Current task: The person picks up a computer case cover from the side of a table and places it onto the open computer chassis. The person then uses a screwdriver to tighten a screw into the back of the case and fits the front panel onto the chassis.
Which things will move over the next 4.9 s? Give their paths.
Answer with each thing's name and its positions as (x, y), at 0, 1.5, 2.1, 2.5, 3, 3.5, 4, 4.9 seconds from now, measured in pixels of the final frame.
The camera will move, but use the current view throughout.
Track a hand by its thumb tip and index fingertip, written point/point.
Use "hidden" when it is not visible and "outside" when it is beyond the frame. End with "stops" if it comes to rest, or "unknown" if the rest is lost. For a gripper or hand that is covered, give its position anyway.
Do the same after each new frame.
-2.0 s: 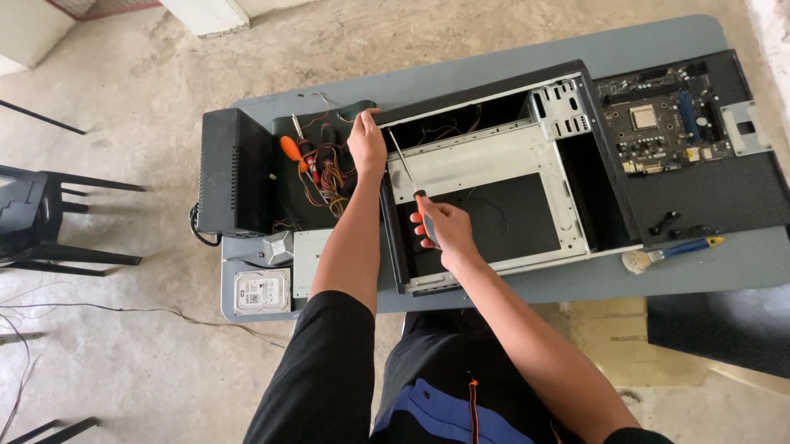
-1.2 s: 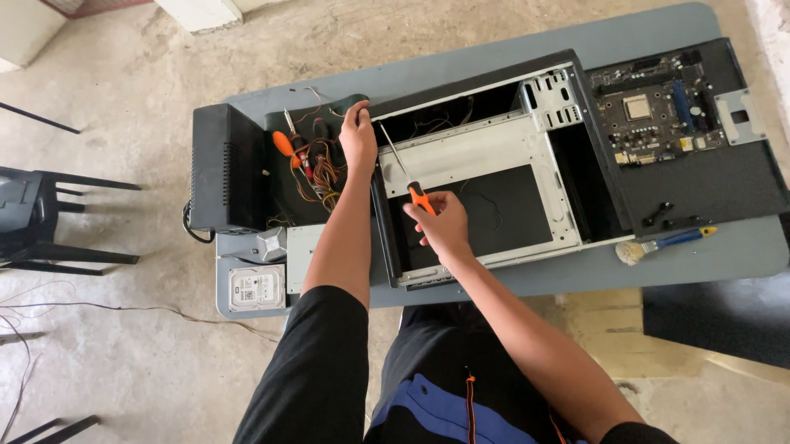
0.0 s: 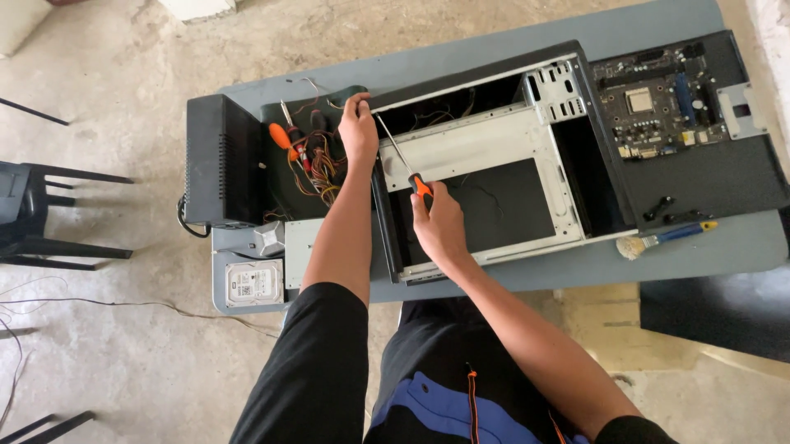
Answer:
right hand: (412, 197)/(422, 192) (416, 194)/(420, 192) (416, 194)/(420, 192) (416, 195)/(420, 194) (417, 195)/(424, 187) (413, 193)/(413, 164) (419, 191)/(414, 163) (425, 174)/(409, 193)

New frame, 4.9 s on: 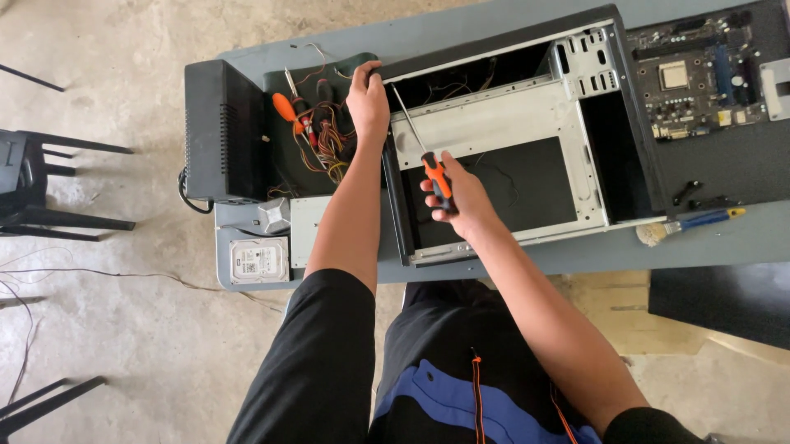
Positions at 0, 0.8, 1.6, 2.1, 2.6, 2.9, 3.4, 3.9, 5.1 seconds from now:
right hand: (443, 154)/(425, 174) (434, 178)/(436, 169) (437, 180)/(440, 167) (432, 176)/(436, 168) (427, 176)/(435, 175) (437, 165)/(421, 177) (443, 165)/(426, 175) (445, 174)/(443, 175) (430, 173)/(435, 180)

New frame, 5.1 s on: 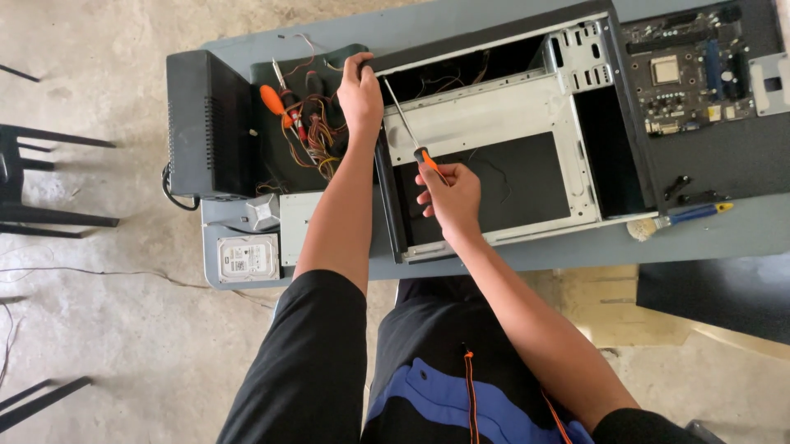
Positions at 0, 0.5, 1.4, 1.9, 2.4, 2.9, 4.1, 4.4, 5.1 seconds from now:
right hand: (422, 164)/(427, 172) (417, 174)/(433, 172) (432, 154)/(415, 166) (436, 160)/(419, 171) (434, 176)/(416, 177) (427, 165)/(417, 175) stops

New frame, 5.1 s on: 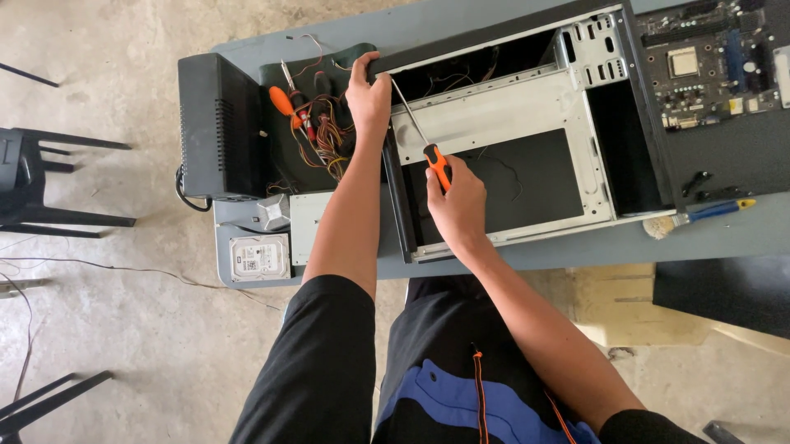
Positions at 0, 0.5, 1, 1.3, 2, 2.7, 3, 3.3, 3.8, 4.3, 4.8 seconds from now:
left hand: (381, 80)/(381, 56) (380, 79)/(381, 56) (382, 79)/(381, 56) (380, 80)/(381, 55) (381, 82)/(381, 55) (382, 82)/(380, 55) (382, 82)/(380, 56) (380, 85)/(366, 55) (406, 104)/(401, 108) stops
right hand: (433, 170)/(434, 169) (434, 167)/(429, 175) (437, 165)/(433, 173) (432, 165)/(429, 174) (435, 169)/(438, 170) (434, 169)/(437, 168) (431, 168)/(428, 171) (428, 171)/(424, 175) (426, 175)/(425, 146) (428, 175)/(427, 147) (433, 178)/(431, 151)

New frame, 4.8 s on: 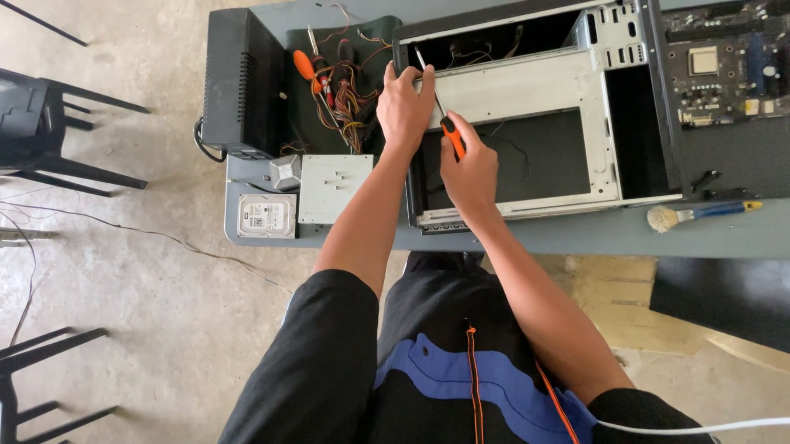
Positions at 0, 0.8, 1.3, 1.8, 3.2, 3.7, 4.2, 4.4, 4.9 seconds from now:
orange and black screwdriver: (446, 122) (457, 98) (455, 96) (454, 97) (440, 117) (441, 125) stops
open computer chassis: (536, 115) (551, 109) (550, 106) (548, 107) (544, 108) stops
left hand: (430, 68)/(425, 79) (433, 187)/(406, 156) (433, 189)/(407, 161) (430, 190)/(405, 161) (437, 201)/(411, 170) (440, 207)/(414, 176) stops
right hand: (448, 138)/(448, 113) (459, 115)/(458, 90) (460, 112)/(459, 88) (456, 114)/(457, 91) (435, 127)/(441, 120) (436, 135)/(446, 143) (439, 128)/(452, 142) (443, 138)/(450, 146) (436, 140)/(443, 150)

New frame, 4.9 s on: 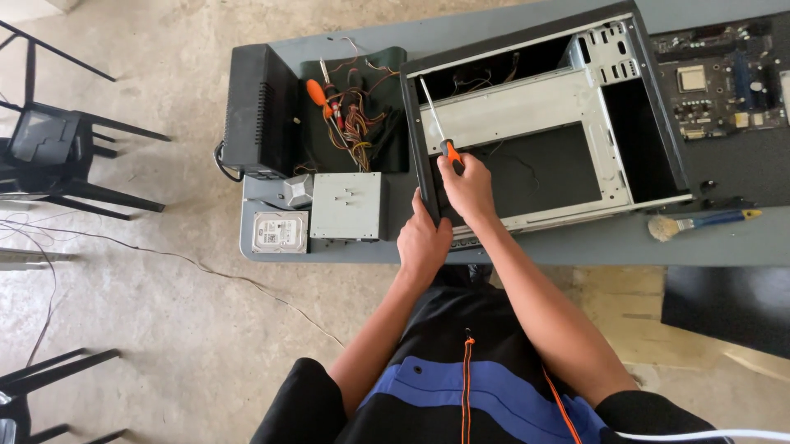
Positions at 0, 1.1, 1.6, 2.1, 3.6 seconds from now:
orange and black screwdriver: (446, 146) (446, 142) (451, 145) (739, 220) (640, 241)
open computer chassis: (538, 127) (533, 127) (537, 137) (513, 140) (553, 130)
left hand: (443, 222)/(421, 191) (444, 223)/(420, 191) (445, 225)/(423, 192) (412, 214)/(397, 185) (479, 169)/(489, 165)
right hand: (441, 158)/(449, 167) (443, 144)/(445, 158) (464, 141)/(447, 155) (738, 244)/(699, 230) (722, 213)/(723, 214)

